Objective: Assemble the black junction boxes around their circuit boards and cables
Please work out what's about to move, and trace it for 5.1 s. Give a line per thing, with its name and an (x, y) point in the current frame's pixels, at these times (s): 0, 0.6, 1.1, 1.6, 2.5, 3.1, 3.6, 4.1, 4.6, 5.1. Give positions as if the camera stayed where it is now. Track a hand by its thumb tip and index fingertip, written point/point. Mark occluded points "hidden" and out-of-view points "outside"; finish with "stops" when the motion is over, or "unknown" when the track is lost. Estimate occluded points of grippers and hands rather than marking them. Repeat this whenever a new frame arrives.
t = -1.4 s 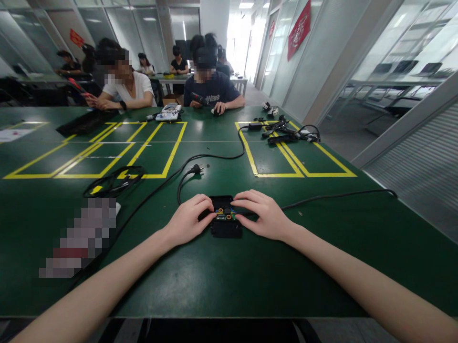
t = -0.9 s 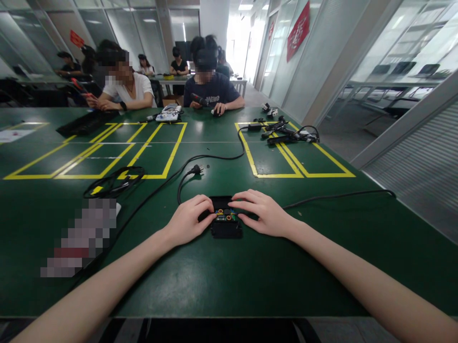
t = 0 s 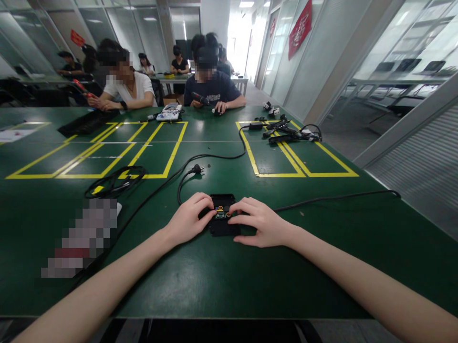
green circuit board with attached black power cables: (223, 213) (225, 209) (225, 225) (225, 217) (225, 217) (224, 217) (225, 219) (225, 219) (225, 220) hidden
black junction box lid shell: (223, 200) (223, 200) (223, 200) (223, 200) (223, 200) (222, 197) (224, 203) (225, 204) (225, 206) (227, 213)
left hand: (214, 211)/(213, 214) (212, 209)/(211, 211) (218, 237)/(216, 219) (212, 216)/(214, 213) (211, 214)/(206, 224) (220, 223)/(215, 202) (218, 227)/(217, 212) (217, 226)/(217, 211) (216, 226)/(212, 217) (219, 222)/(219, 209)
right hand: (233, 235)/(230, 225) (244, 209)/(243, 210) (243, 222)/(244, 224) (242, 215)/(239, 215) (240, 218)/(241, 220) (238, 205)/(230, 202) (237, 207)/(233, 199) (236, 207)/(229, 199) (236, 208)/(231, 205) (236, 227)/(227, 214)

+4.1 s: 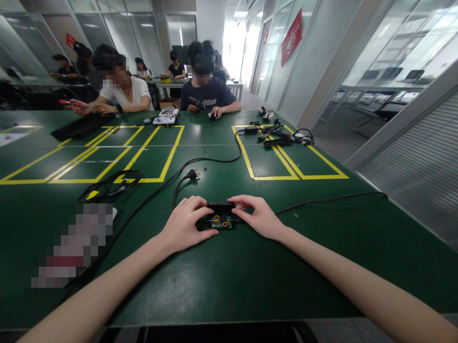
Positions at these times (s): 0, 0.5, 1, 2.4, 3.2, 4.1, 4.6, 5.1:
black junction box base shell: (222, 227) (222, 228) (222, 225) (221, 224) (218, 231) (223, 227) (220, 232) (299, 157)
black junction box lid shell: (220, 208) (221, 210) (221, 217) (221, 218) (217, 224) (223, 221) (218, 222) (300, 150)
left hand: (214, 230)/(213, 214) (213, 230)/(209, 221) (215, 226)/(215, 213) (222, 228)/(220, 216) (227, 229)/(222, 219) (224, 226)/(211, 229) (224, 228)/(214, 227) (215, 221)/(225, 214)
right hand: (232, 210)/(225, 203) (233, 211)/(227, 208) (233, 230)/(224, 217) (223, 230)/(223, 217) (231, 229)/(222, 218) (227, 230)/(222, 221) (226, 235)/(212, 222) (300, 159)/(299, 144)

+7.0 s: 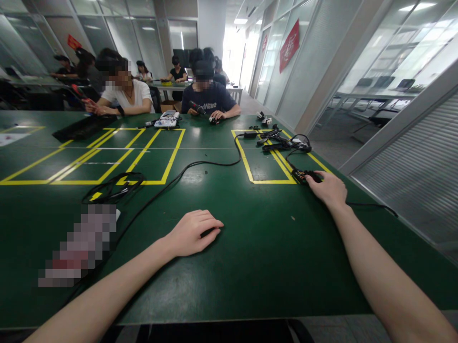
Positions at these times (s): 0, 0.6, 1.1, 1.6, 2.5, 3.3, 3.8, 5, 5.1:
green circuit board with attached black power cables: hidden (310, 174) (297, 178) (229, 223) (228, 221) (225, 220) (224, 216) stops
black junction box base shell: hidden (301, 180) (291, 182) (229, 231) (231, 242) (230, 236) (227, 231) stops
black junction box lid shell: hidden (318, 173) (302, 176) (223, 208) (225, 207) (223, 206) (224, 201) stops
left hand: (219, 230)/(224, 230) (219, 230)/(223, 231) (220, 230)/(223, 232) (219, 229)/(225, 217) (221, 243)/(227, 208) (213, 221)/(222, 216) (210, 216)/(216, 210) stops

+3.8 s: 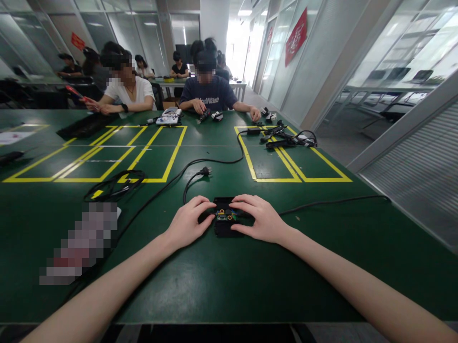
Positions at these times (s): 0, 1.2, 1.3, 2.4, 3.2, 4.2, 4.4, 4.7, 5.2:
left hand: (212, 215)/(217, 209) (214, 212)/(216, 212) (213, 211)/(216, 212) (216, 226)/(220, 215) (213, 218)/(217, 220) (220, 227)/(218, 221) (220, 227)/(223, 205) (219, 229)/(224, 210) (219, 232)/(224, 217)
right hand: (230, 226)/(228, 210) (242, 210)/(242, 212) (243, 210)/(242, 211) (244, 215)/(244, 218) (243, 217)/(241, 217) (245, 214)/(241, 219) (241, 205)/(231, 197) (237, 208)/(230, 202) (236, 214)/(226, 207)

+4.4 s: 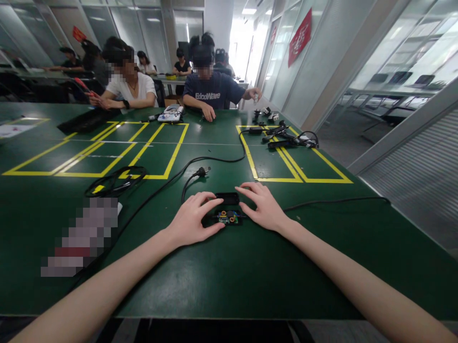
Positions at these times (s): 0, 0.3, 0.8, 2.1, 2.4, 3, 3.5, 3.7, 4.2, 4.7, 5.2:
black junction box lid shell: (228, 198) (227, 203) (228, 208) (226, 214) (225, 216) (225, 217) (225, 219) (225, 218) (229, 217) (230, 219) (229, 221)
left hand: (221, 224)/(224, 203) (219, 227)/(224, 208) (219, 229)/(225, 215) (219, 228)/(214, 226) (219, 228)/(205, 229) (221, 228)/(223, 212) (222, 229)/(225, 214) (223, 229)/(225, 214) (222, 229)/(226, 212) (222, 227)/(224, 215) (225, 229)/(223, 221)
right hand: (242, 203)/(232, 195) (237, 206)/(231, 200) (237, 212)/(227, 205) (236, 217)/(237, 216) (235, 220)/(235, 217) (234, 224)/(232, 218) (235, 226)/(234, 221) (235, 225)/(234, 220) (237, 227)/(237, 219) (236, 233)/(236, 221) (232, 229)/(225, 219)

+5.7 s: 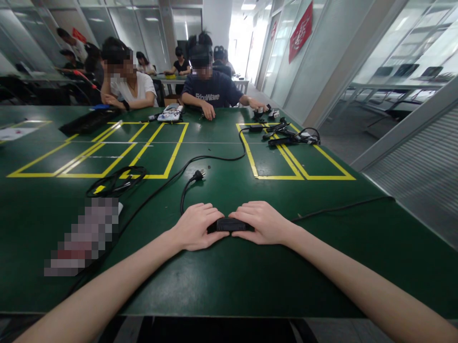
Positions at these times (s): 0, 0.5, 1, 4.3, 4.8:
black junction box base shell: (230, 229) (225, 228) (223, 224) (308, 176) (301, 176)
black junction box lid shell: (230, 223) (225, 221) (222, 216) (327, 172) (317, 172)
left hand: (229, 233)/(221, 226) (231, 234)/(228, 213) (227, 223)/(224, 217) (219, 222)/(225, 221) (219, 222)/(225, 221)
right hand: (230, 235)/(230, 223) (236, 228)/(224, 219) (232, 228)/(229, 220) (321, 172)/(330, 165) unknown

